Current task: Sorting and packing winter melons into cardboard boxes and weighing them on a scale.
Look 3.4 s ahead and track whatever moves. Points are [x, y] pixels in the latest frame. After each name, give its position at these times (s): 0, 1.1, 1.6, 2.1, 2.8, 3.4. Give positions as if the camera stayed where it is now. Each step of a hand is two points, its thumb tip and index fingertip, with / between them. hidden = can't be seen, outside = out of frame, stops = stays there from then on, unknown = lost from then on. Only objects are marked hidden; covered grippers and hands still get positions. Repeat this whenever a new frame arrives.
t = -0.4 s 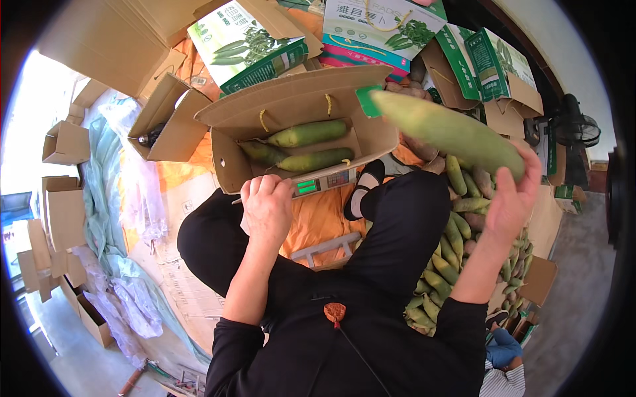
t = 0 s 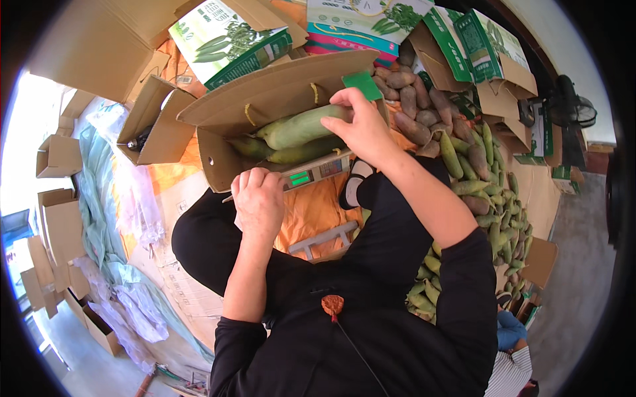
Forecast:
green winter melon: hidden hidden hidden hidden [453, 170] [341, 124]
left hand: [281, 181]/[279, 178] [255, 173]/[253, 168] [263, 179]/[260, 170] [263, 183]/[260, 180] [259, 179]/[255, 175] [259, 178]/[256, 174]
right hand: [321, 118]/[332, 101] [394, 243]/[394, 235] [388, 244]/[388, 243] [397, 245]/[398, 243] [452, 178]/[464, 165] [343, 140]/[338, 87]

